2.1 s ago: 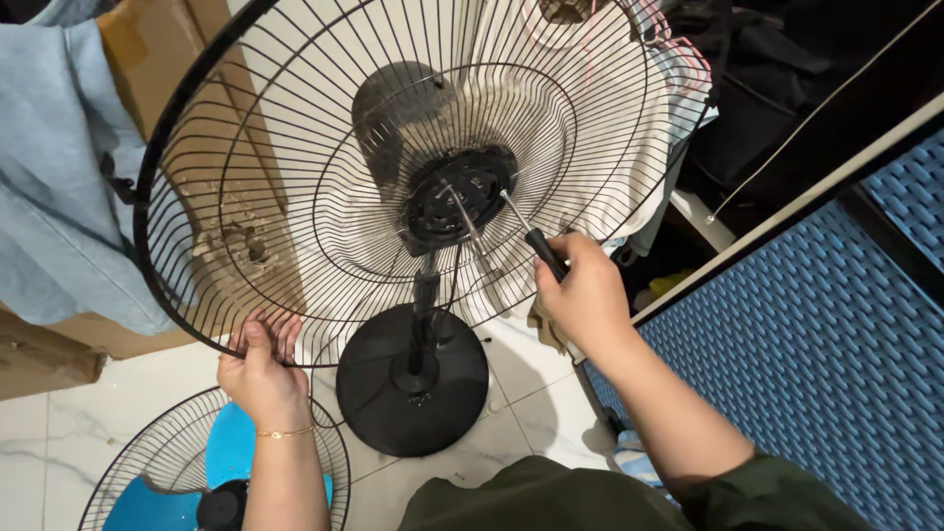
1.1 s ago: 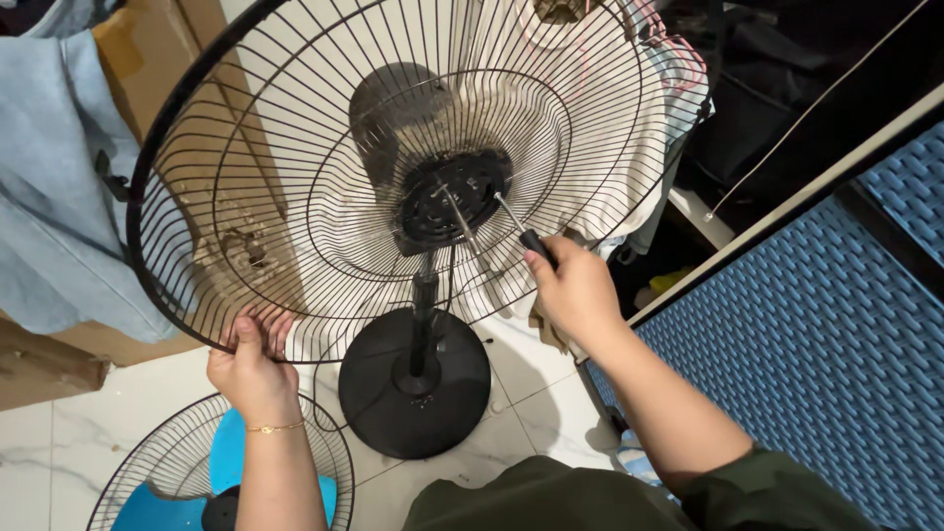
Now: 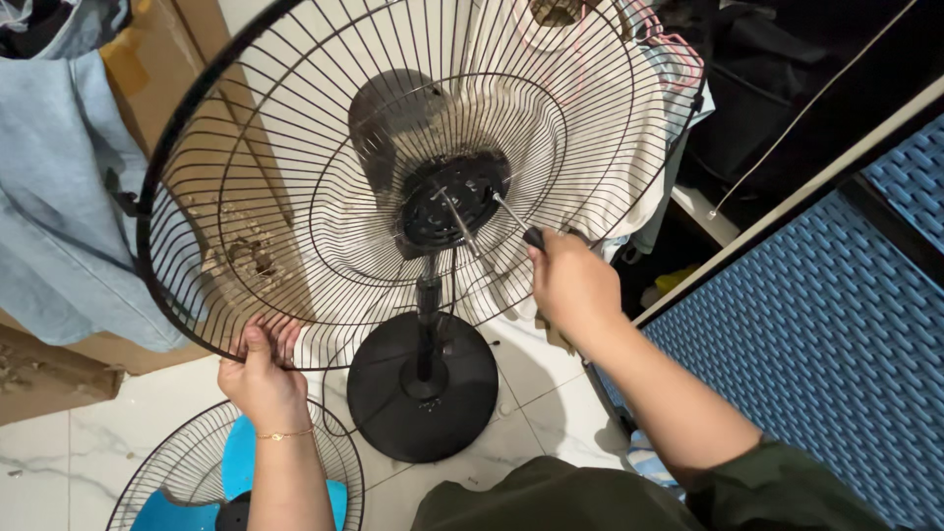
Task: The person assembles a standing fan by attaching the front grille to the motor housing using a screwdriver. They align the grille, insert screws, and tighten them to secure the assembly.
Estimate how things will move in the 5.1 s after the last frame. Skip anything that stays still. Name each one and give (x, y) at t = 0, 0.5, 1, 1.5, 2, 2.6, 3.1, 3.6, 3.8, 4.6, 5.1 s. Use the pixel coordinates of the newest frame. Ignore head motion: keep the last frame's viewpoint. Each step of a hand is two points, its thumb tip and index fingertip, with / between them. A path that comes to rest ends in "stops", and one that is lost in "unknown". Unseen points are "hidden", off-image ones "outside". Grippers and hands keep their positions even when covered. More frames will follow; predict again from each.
black wire fan grille: (417, 165) (409, 161) (410, 160) (407, 159) (410, 162) (406, 163) (406, 162) (403, 158) (397, 155) stops
black-handled screwdriver: (533, 236) (525, 237) (527, 237) (528, 231) (530, 233) (528, 235) (530, 240) (527, 237) (526, 237) (522, 236) (513, 234)
left hand: (249, 326)/(259, 318) (244, 326)/(254, 319) (243, 323)/(251, 317) (254, 326)/(263, 319) (261, 333)/(270, 324) (271, 337)/(281, 329) (252, 327)/(262, 321) (233, 317)/(242, 312) (223, 312)/(233, 308) (207, 303)/(219, 301) (212, 303)/(224, 303)
right hand: (532, 249)/(542, 236) (529, 249)/(521, 256) (531, 250)/(535, 252) (544, 230)/(523, 243) (528, 251)/(536, 243) (536, 240)/(528, 251) (543, 240)/(526, 253) (542, 237)/(520, 252) (541, 236)/(519, 250) (540, 234)/(516, 251) (507, 242)/(504, 256)

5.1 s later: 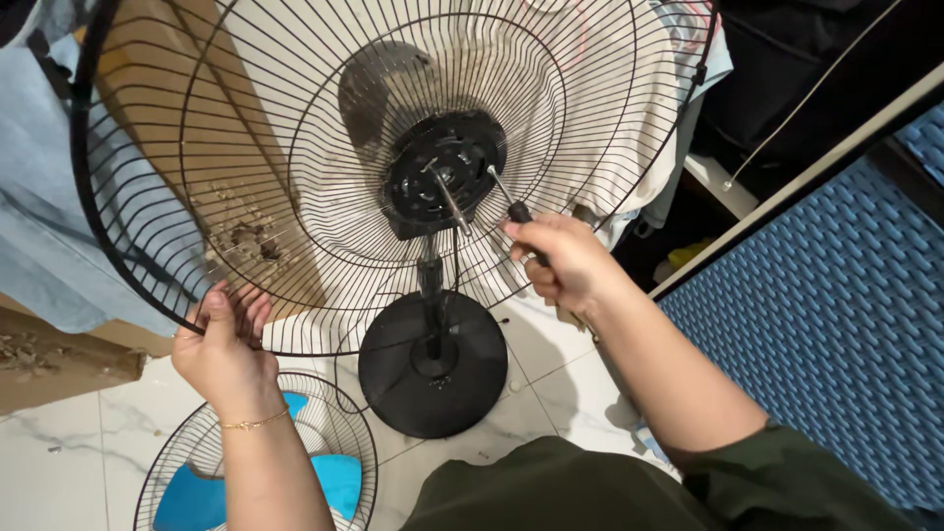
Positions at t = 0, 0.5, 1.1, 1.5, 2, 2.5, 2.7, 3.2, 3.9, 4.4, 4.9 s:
black wire fan grille: (398, 127) (402, 125) (389, 131) (385, 164) (370, 263) (372, 306) (387, 314) stops
black-handled screwdriver: (519, 214) (529, 206) (528, 217) (535, 252) (552, 368) (483, 433) (462, 408) (439, 382) (450, 380) (446, 378) (436, 383)
small silver screw: (491, 170) (490, 167) (494, 174) (503, 187) stops
left hand: (211, 289)/(224, 289) (215, 292)/(227, 290) (215, 296)/(223, 294) (216, 299)/(226, 296) (196, 327)/(197, 317) (230, 381)/(206, 361) (301, 436)/(278, 428) (405, 509)/(403, 497) (400, 485)/(399, 475) (424, 426)/(422, 422) (418, 462)/(417, 455)
right hand: (513, 222)/(510, 238) (527, 216)/(535, 228) (530, 227)/(533, 243) (537, 261)/(538, 282) (545, 387)/(553, 387) (498, 434)/(489, 430) (475, 411)/(468, 407) (448, 388)/(445, 379) (448, 389)/(454, 386) (444, 385)/(449, 378) (441, 391)/(440, 381)

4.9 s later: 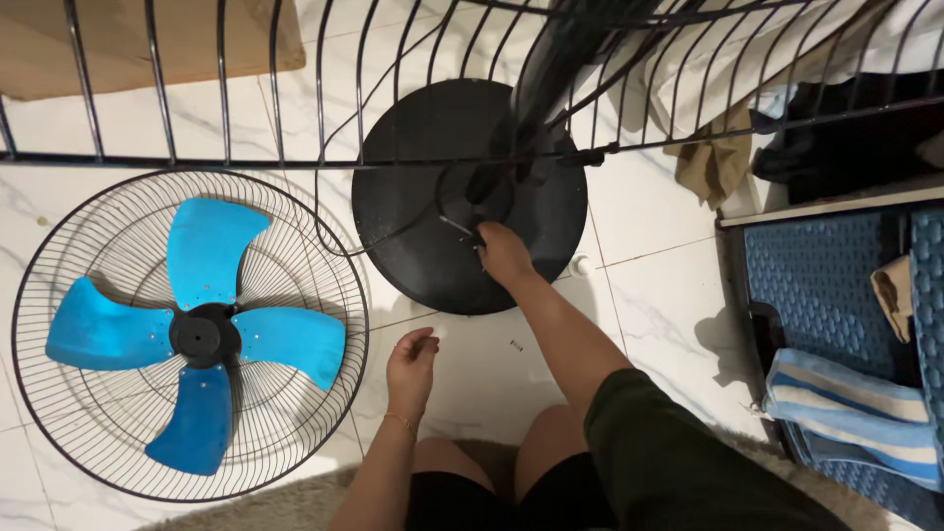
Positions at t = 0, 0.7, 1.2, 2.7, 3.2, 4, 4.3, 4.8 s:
black-handled screwdriver: (474, 235) (506, 253) (500, 248) outside outside hidden hidden hidden
left hand: (432, 342)/(432, 331) (409, 288)/(421, 300) (411, 318)/(421, 328) outside unknown
right hand: (479, 247)/(479, 232) (489, 267)/(488, 259) (500, 258)/(504, 253) outside outside unknown

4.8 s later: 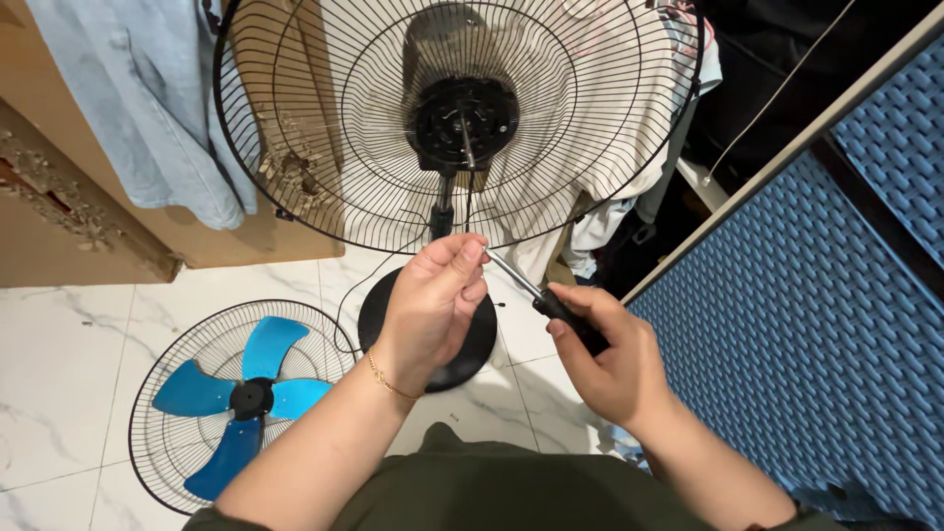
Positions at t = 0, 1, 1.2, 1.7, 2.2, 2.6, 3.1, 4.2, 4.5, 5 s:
black wire fan grille: (457, 96) (457, 96) (457, 96) (457, 96) (455, 88) (463, 86) (460, 86) (454, 76) (451, 82) (446, 77)
black-handled screwdriver: (547, 302) (496, 284) (504, 256) (516, 149) (513, 139) (506, 135) (505, 137) (486, 120) stops
small silver screw: (485, 249) (464, 229) (485, 205) (485, 95) (482, 93) (481, 87) (481, 88) (467, 76) stops
left hand: (470, 246)/(484, 243) (454, 220)/(468, 215) (440, 216)/(455, 210) (326, 230)/(319, 232) (314, 218)/(322, 234) (317, 219)/(324, 234) (313, 220)/(320, 232) (316, 233)/(322, 244) stops
right hand: (554, 322)/(558, 288) (502, 304)/(496, 285) (507, 276)/(501, 262) (515, 161)/(523, 148) (512, 152)/(518, 144) (503, 147)/(512, 138) (503, 145)/(512, 137) (487, 142)/(500, 120) (484, 154)/(494, 121) (472, 144)/(497, 125)

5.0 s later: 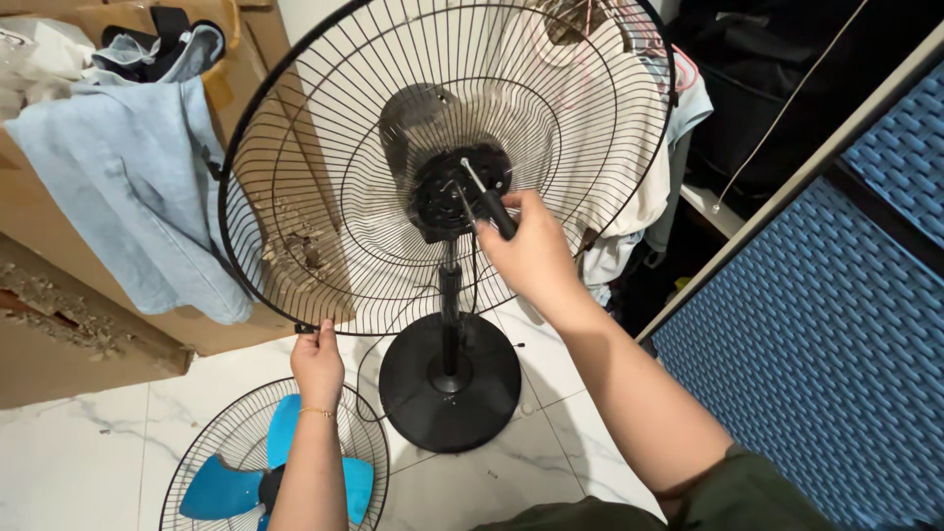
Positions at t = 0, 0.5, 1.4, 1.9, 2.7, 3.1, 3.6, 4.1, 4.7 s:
left hand: (326, 321)/(333, 325) (326, 321)/(333, 330) (331, 322)/(337, 336) (331, 325)/(339, 337) (332, 322)/(339, 330) (331, 322)/(338, 330) (332, 318)/(336, 323) (328, 326)/(331, 323) (332, 340)/(336, 346)
right hand: (485, 226)/(507, 201) (487, 212)/(488, 207) (490, 215)/(506, 213) (490, 198)/(493, 215) (494, 204)/(509, 207) (488, 204)/(493, 210) (487, 199)/(488, 205) (492, 195)/(500, 205) (507, 214)/(514, 203)

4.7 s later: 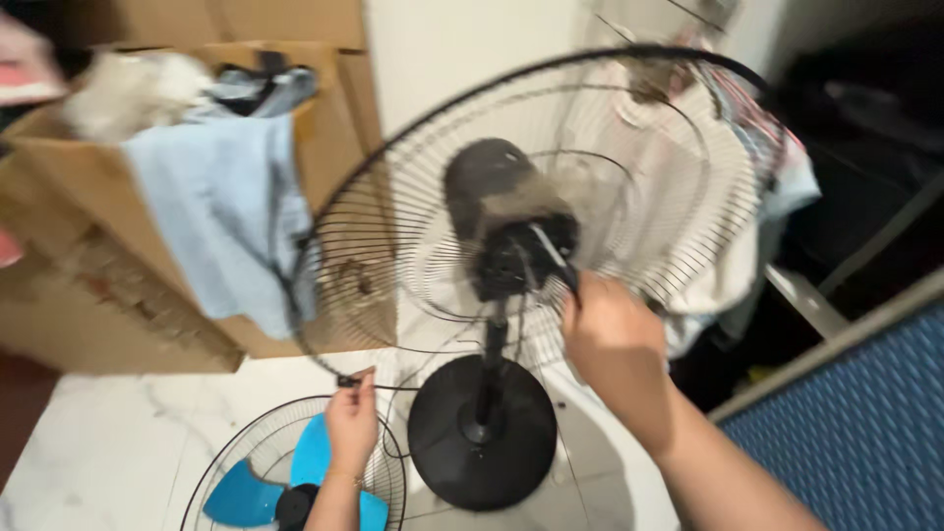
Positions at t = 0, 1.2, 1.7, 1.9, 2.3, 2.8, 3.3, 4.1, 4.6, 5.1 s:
black wire fan grille: (531, 221) (536, 262) (557, 267) stops
black-handled screwdriver: (563, 270) (563, 298) (561, 350) (545, 402) (545, 470) (545, 481) (548, 484) (545, 488) (502, 433) (525, 352)
small silver screw: hidden hidden hidden hidden (443, 423) (442, 407) (451, 414) (450, 424) (459, 371) (497, 299)
left hand: (371, 379)/(374, 385) (366, 378)/(370, 392) (407, 392)/(421, 369) (413, 365)/(417, 327) (415, 403)/(414, 363) (416, 419)/(414, 386) (426, 414)/(424, 390) (439, 425)/(431, 409) (447, 366)/(443, 354) (347, 365)/(299, 368)
right hand: (570, 298)/(581, 286) (567, 323)/(554, 314) (557, 371)/(547, 377) (550, 431)/(549, 402) (551, 505)/(549, 447) (544, 513)/(547, 459) (554, 515)/(557, 461) (552, 524)/(546, 467) (506, 452)/(501, 434) (522, 367)/(521, 379)

